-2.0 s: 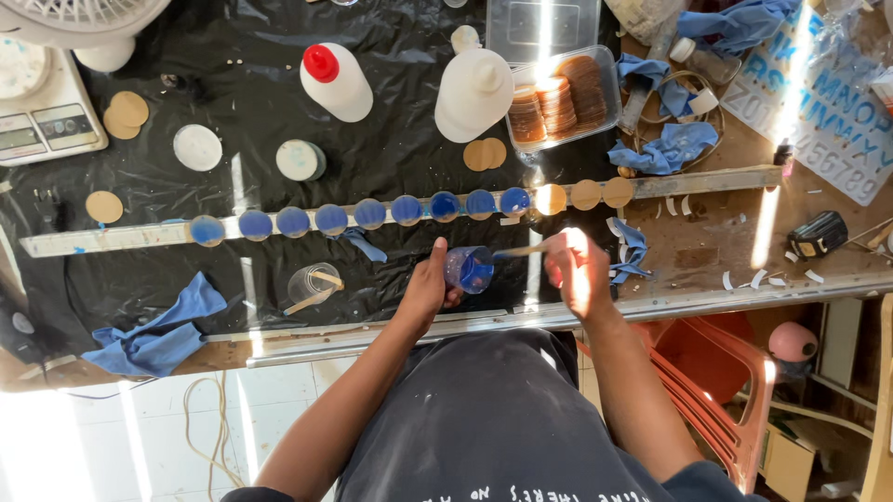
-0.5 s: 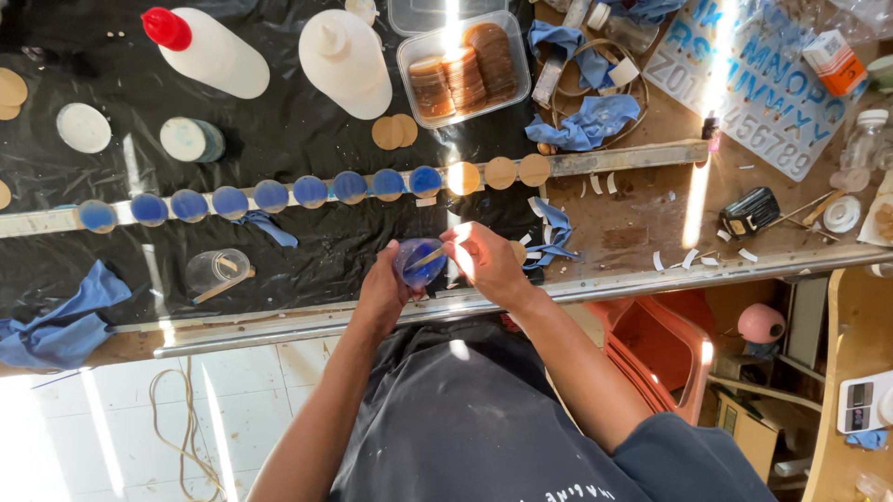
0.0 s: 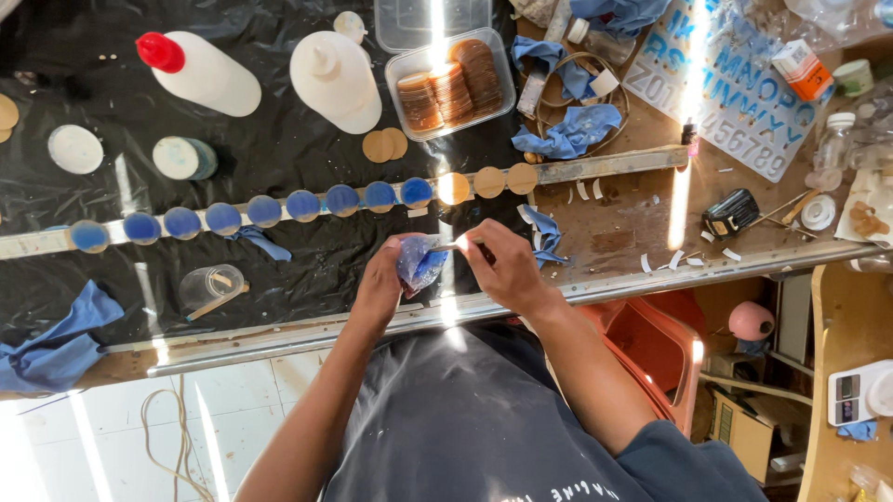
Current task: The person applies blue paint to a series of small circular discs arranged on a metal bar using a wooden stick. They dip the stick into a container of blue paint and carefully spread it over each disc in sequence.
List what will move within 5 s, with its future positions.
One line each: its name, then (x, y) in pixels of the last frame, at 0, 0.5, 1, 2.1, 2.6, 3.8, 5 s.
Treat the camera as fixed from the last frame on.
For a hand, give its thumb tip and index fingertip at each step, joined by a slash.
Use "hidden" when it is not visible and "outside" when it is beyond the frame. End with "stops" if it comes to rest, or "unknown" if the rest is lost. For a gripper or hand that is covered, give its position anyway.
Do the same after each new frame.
clear plastic cup of blue paint: (420, 262) (436, 226) (420, 195) (408, 196) (425, 205) (415, 196) (410, 196)
flat wooden stick: (449, 247) (480, 212) (477, 171) (485, 174) (465, 189) (482, 175) (473, 180)
left hand: (395, 242)/(425, 238) (406, 214)/(429, 205) (386, 184)/(400, 173) (374, 185)/(396, 175) (391, 190)/(413, 177) (378, 184)/(398, 175) (373, 184)/(396, 175)
right hand: (465, 239)/(463, 247) (495, 201)/(492, 222) (497, 165)/(490, 173) (508, 166)/(500, 186) (478, 184)/(469, 180) (501, 170)/(494, 175) (492, 175)/(485, 183)

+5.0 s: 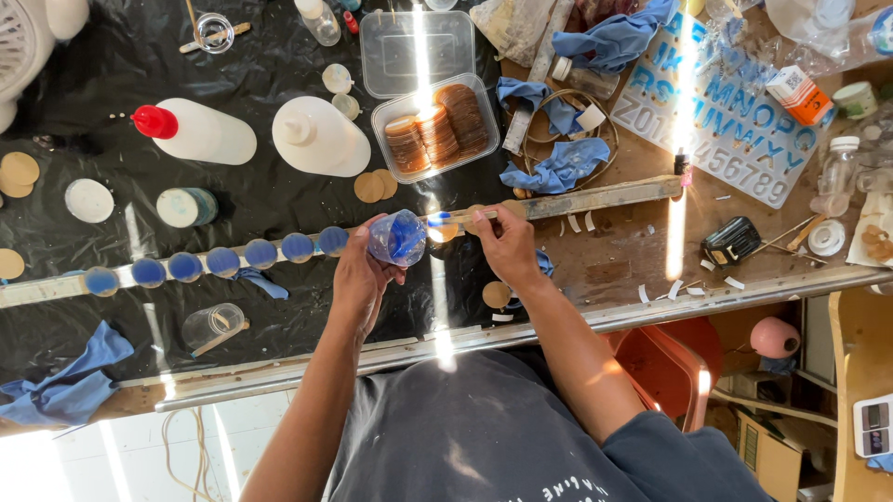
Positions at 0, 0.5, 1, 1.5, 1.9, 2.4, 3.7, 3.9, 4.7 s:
clear plastic cup of blue paint: (398, 238) (396, 237) (394, 237) (395, 238) (418, 246) (415, 242) (409, 240) (409, 240) (389, 237)
left hand: (360, 229)/(384, 217) (358, 229)/(381, 216) (356, 228)/(381, 215) (358, 229)/(382, 218) (385, 235)/(402, 222) (383, 233)/(398, 220) (372, 234)/(392, 221) (372, 232)/(391, 220) (352, 232)/(373, 219)
right hand: (479, 213)/(474, 220) (482, 213)/(475, 221) (483, 214)/(477, 221) (488, 215)/(482, 220) (466, 227)/(463, 226) (475, 229)/(473, 246) (502, 213)/(496, 220) (502, 213)/(495, 220) (502, 208)/(497, 213)

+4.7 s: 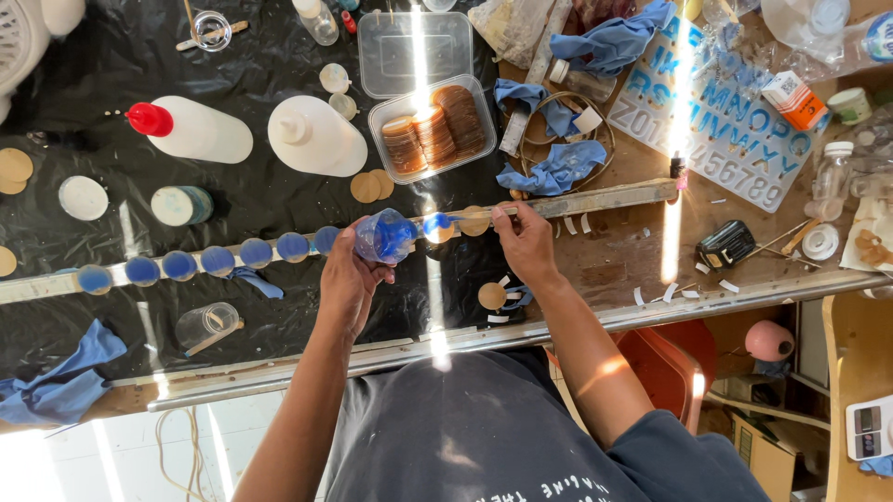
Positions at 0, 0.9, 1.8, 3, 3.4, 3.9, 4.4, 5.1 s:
clear plastic cup of blue paint: (385, 237) (389, 239) (420, 248) (391, 240) stops
flat wooden stick: (472, 215) (477, 219) (458, 244) (467, 221) (463, 222) stops
left hand: (348, 231)/(370, 218) (353, 231)/(376, 220) (391, 237)/(396, 221) (354, 233)/(370, 221) stops
right hand: (499, 209)/(494, 214) (503, 215)/(496, 222) (465, 236)/(464, 257) (486, 217)/(480, 223) (481, 218)/(475, 225) stops

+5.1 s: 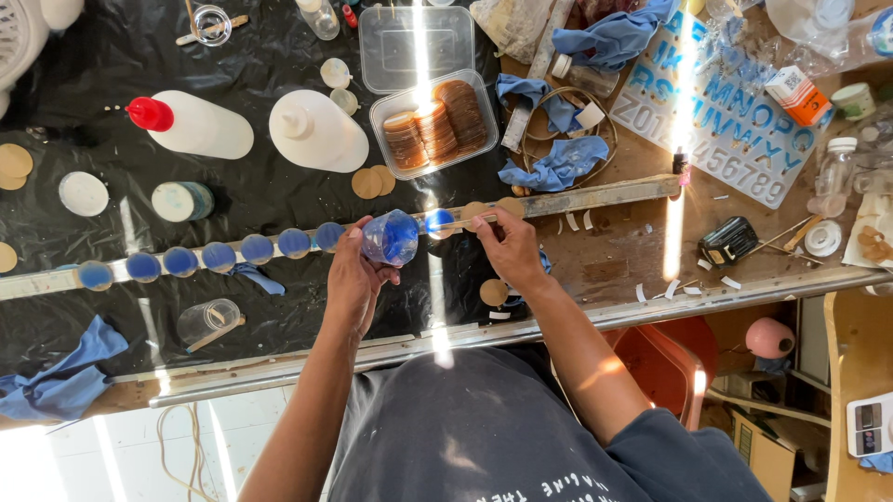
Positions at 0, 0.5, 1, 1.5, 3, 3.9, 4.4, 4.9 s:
flat wooden stick: (462, 223) (462, 215) (464, 211) (476, 218) (483, 214) (484, 221) (479, 212) (462, 223)
right hand: (479, 219)/(473, 225) (481, 209)/(473, 216) (481, 209)/(475, 214) (495, 212)/(489, 220) (505, 211)/(500, 216) (504, 216)/(499, 224) (499, 203)/(491, 211) (479, 217)/(476, 222)

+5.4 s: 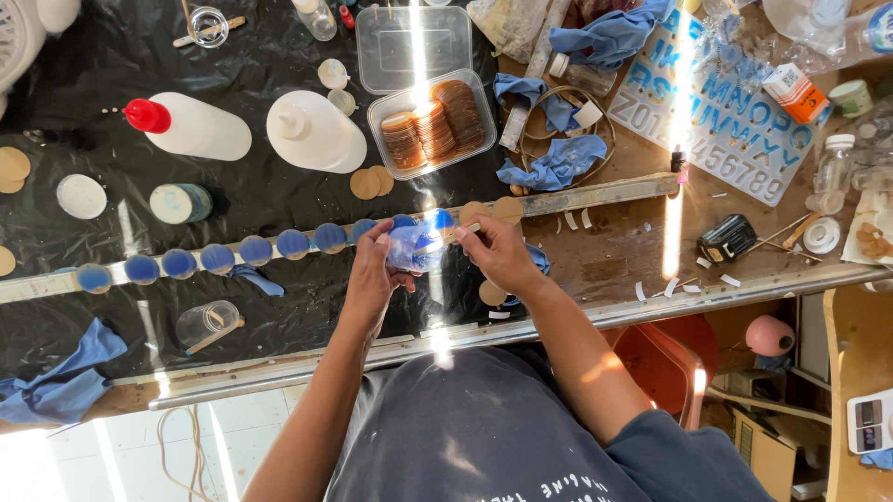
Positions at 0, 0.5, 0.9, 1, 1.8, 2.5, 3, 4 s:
clear plastic cup of blue paint: (413, 248) (389, 243) (391, 244) (392, 243) (395, 244) (397, 243) (397, 243) (430, 252)
flat wooden stick: (452, 234) (457, 215) (456, 214) (458, 211) (469, 210) (484, 210) (466, 209) (466, 236)
left hand: (379, 237)/(387, 223) (351, 237)/(364, 226) (355, 237)/(367, 226) (355, 236)/(367, 224) (358, 236)/(371, 224) (362, 234)/(375, 223) (358, 234)/(372, 223) (401, 238)/(419, 225)
right hand: (461, 227)/(457, 246) (474, 208)/(470, 214) (474, 210)/(468, 216) (477, 209)/(473, 214) (488, 207)/(481, 215) (506, 205)/(498, 220) (483, 203)/(478, 213) (481, 236)/(473, 233)

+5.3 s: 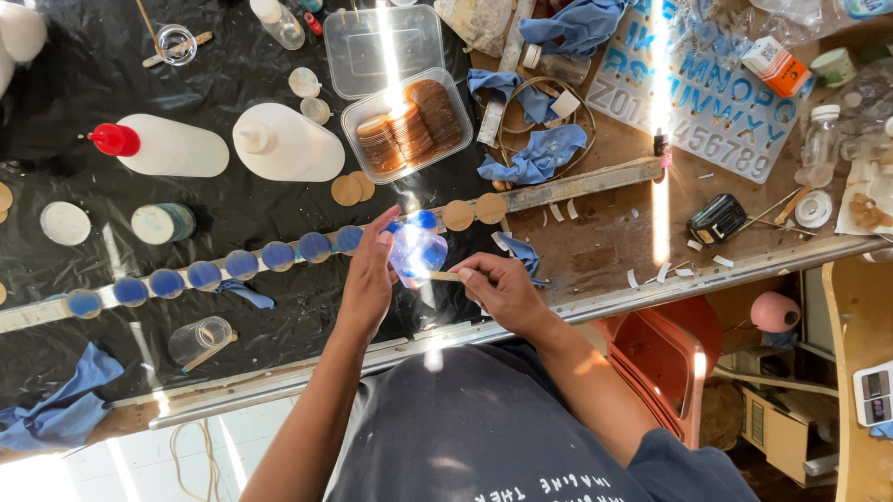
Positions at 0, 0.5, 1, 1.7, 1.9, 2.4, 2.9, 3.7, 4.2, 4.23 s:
clear plastic cup of blue paint: (416, 254) (379, 252) (375, 277) (382, 274) (389, 276) (398, 283) (407, 275) (400, 274) stops
flat wooden stick: (441, 276) (476, 225) (473, 215) (481, 215) (439, 265) (431, 274) (443, 272) (476, 218) stops
left hand: (374, 236)/(386, 210) (341, 243)/(361, 224) (340, 266)/(361, 248) (345, 261)/(366, 243) (353, 264)/(370, 242) (367, 267)/(399, 247) (371, 262)/(399, 237) (366, 259)/(390, 241) stops
right hand: (464, 271)/(452, 275) (509, 229)/(495, 227) (494, 221)/(488, 213) (509, 222)/(498, 219) (467, 266)/(458, 263) (450, 265)/(440, 268) (469, 266)/(459, 270) (496, 224)/(488, 221) (501, 218)/(493, 216) (501, 218)/(493, 216)

